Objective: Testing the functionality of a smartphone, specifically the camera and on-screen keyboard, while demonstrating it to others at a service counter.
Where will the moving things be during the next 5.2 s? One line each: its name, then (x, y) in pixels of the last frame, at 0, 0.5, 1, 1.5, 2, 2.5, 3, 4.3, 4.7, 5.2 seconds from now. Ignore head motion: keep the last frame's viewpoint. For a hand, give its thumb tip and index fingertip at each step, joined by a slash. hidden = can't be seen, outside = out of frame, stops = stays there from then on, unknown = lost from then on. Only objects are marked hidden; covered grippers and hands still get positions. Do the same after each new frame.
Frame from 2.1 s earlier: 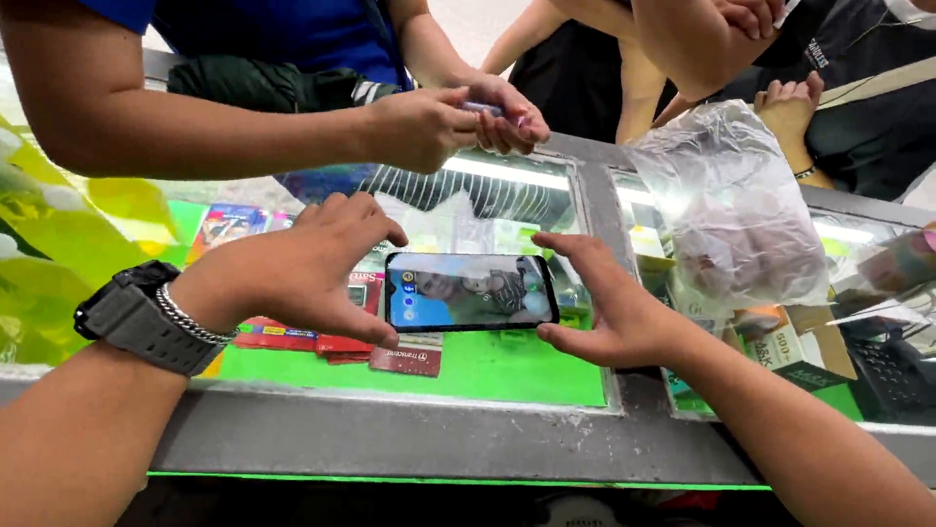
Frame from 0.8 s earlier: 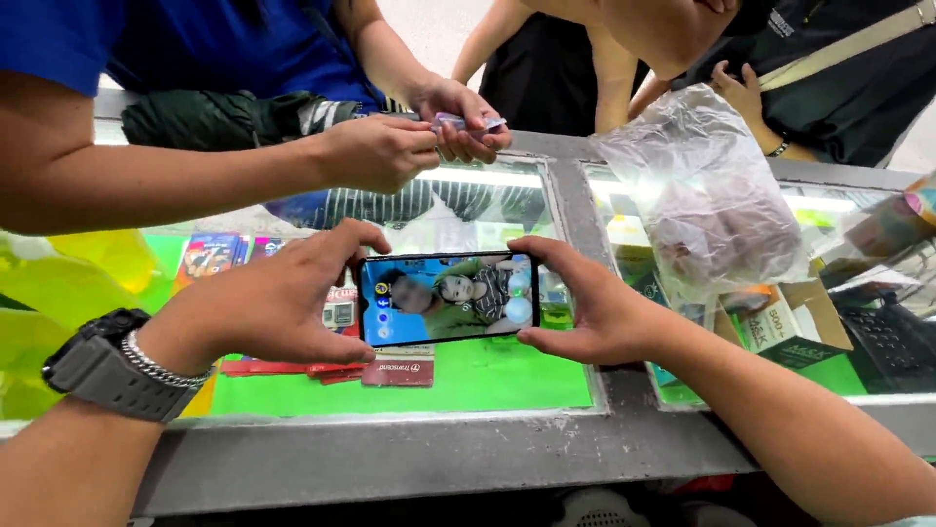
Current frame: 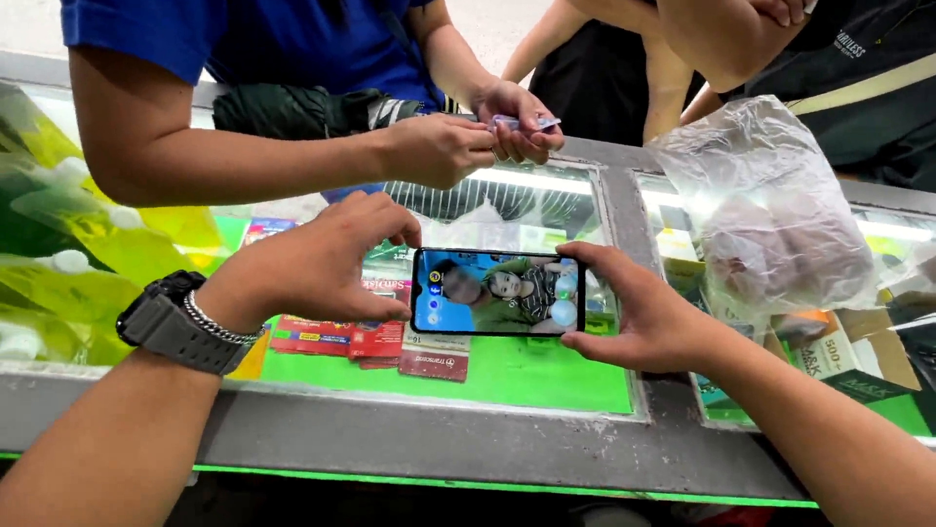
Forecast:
black smartphone: (497, 293) (486, 299) (494, 291) (493, 291) (493, 299) (493, 301) (494, 301) (529, 305) (499, 305) (491, 296)
left hand: (409, 316)/(415, 256) (444, 321)/(455, 176) (434, 298)/(409, 136) (419, 326)/(440, 205) (410, 329)/(423, 258) (394, 291)/(410, 231) (386, 299)/(393, 317) (564, 390)/(593, 307) (449, 343)/(464, 267) (403, 325)/(387, 299)

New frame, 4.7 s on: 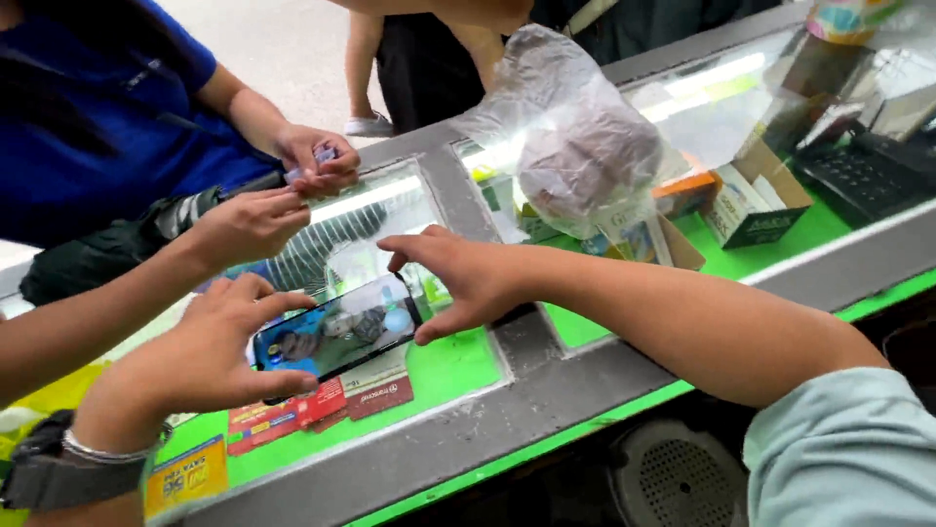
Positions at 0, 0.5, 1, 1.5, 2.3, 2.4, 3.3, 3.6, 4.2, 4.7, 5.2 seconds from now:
black smartphone: (336, 334) (316, 333) (316, 331) (319, 333) (329, 327) (328, 329) (333, 329) (311, 338) (310, 347) stops
left hand: (315, 387)/(315, 308) (244, 399)/(238, 378) (253, 384)/(269, 321) (274, 380)/(261, 290) (313, 376)/(295, 307) (314, 386)/(294, 291) (286, 401)/(282, 316) (271, 410)/(267, 303) (294, 407)/(287, 318) (311, 410)/(290, 310) (311, 412)/(295, 306)
right hand: (420, 342)/(378, 243) (412, 333)/(374, 239) (411, 334)/(373, 242) (409, 331)/(370, 244) (402, 337)/(368, 202) (402, 338)/(369, 205) (414, 338)/(364, 215) (414, 339)/(365, 215) (410, 341)/(372, 230) (406, 342)/(369, 235) (403, 338)/(362, 227)

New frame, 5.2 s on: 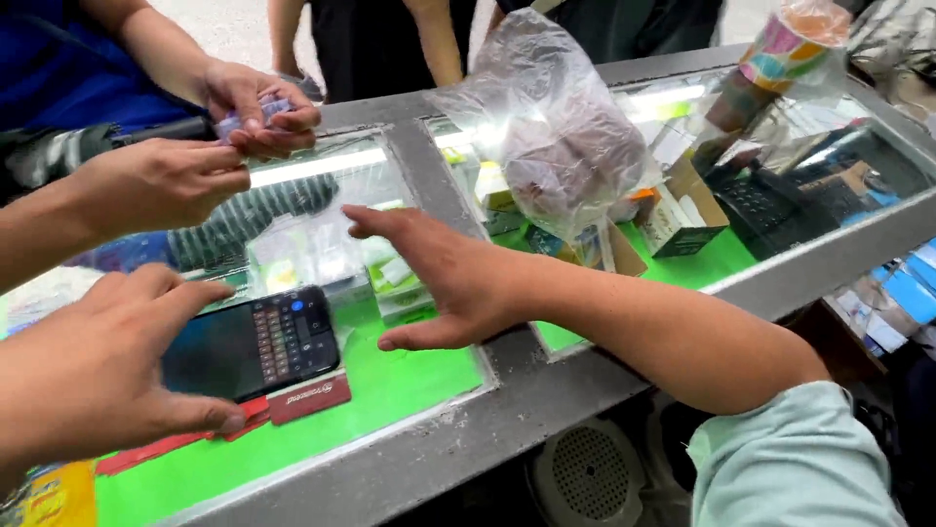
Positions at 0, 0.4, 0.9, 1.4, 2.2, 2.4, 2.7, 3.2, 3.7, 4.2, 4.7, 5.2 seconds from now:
left hand: (246, 427)/(226, 294) (273, 399)/(228, 259) (261, 411)/(233, 268) (267, 402)/(233, 268) (290, 411)/(277, 252) (314, 407)/(290, 256) (389, 435)/(372, 307) (263, 389)/(247, 263) (340, 385)/(277, 318) (339, 387)/(281, 314) (207, 353)/(233, 327) (225, 336)/(246, 343)
right hand: (386, 343)/(347, 207) (387, 371)/(332, 231) (383, 358)/(325, 253) (380, 357)/(331, 284) (377, 364)/(372, 372) (375, 367)/(359, 356) (385, 407)/(370, 374) (392, 265)/(397, 273) (379, 301)/(369, 298) (386, 276)/(384, 275) (396, 286)/(389, 280) (391, 286)/(386, 277)

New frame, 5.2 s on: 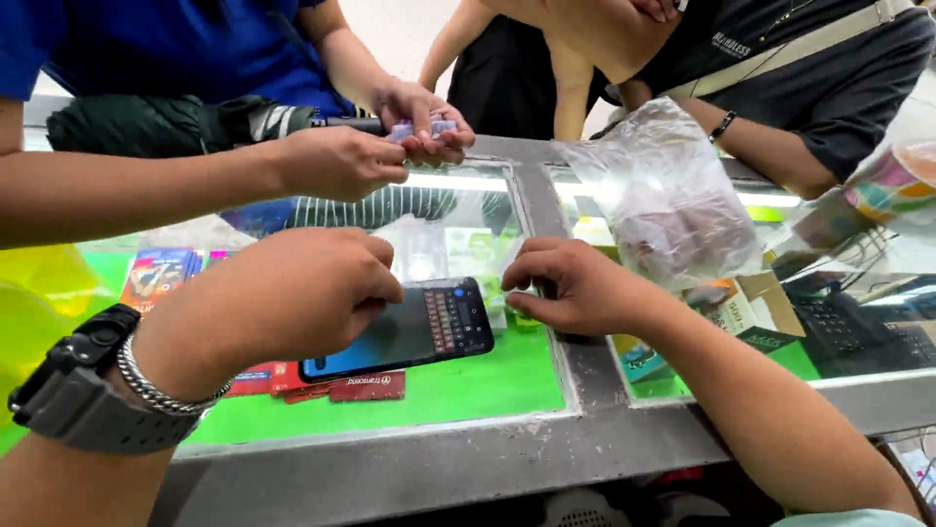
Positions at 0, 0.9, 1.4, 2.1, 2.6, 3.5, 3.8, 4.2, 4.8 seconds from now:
left hand: (374, 305)/(381, 317) (392, 311)/(409, 314) (444, 324)/(454, 309) (440, 328)/(448, 309) (469, 344)/(473, 298) (419, 334)/(410, 275) (407, 344)/(410, 279) (358, 336)/(376, 294) (494, 385)/(514, 309)

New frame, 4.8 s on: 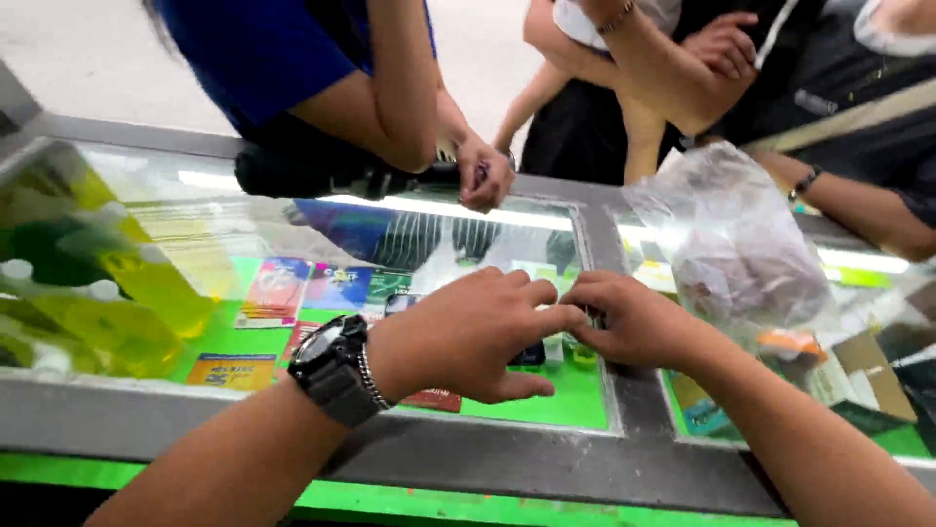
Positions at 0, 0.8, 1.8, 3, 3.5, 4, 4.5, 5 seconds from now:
left hand: (549, 394)/(572, 329) (572, 373)/(580, 260) (464, 395)/(454, 291) (383, 368)/(350, 322) (384, 350)/(385, 298) (385, 297)/(382, 303) (384, 300)/(382, 307) (382, 307)/(380, 310)
right hand: (571, 324)/(561, 323) (546, 386)/(534, 335) (576, 313)/(562, 280) (537, 336)/(535, 335) (566, 321)/(571, 325) (579, 318)/(589, 320) stops

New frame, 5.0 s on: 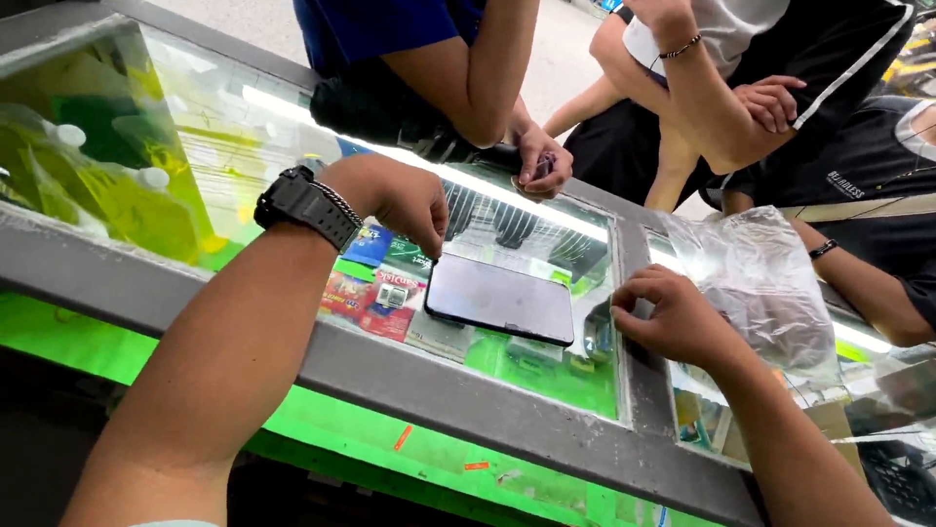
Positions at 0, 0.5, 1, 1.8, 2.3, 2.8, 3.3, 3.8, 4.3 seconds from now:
black smartphone: (499, 300) (499, 300) (499, 300) (499, 300) (503, 299) (519, 288) (505, 279) (510, 279) (499, 281)
left hand: (435, 253)/(430, 255) (434, 247)/(429, 256) (430, 242)/(429, 250) (489, 312)/(508, 235) (463, 313)/(468, 247) (491, 312)/(500, 252) (425, 285)/(436, 238) (438, 282)/(447, 247) (432, 276)/(442, 242)
right hand: (608, 312)/(611, 313) (604, 313)/(608, 314) (606, 313)/(607, 311) (606, 313)/(608, 313) (609, 312)/(611, 313) (610, 318)/(613, 317) (634, 318)/(629, 320) (599, 306)/(590, 298) (613, 301)/(608, 292)

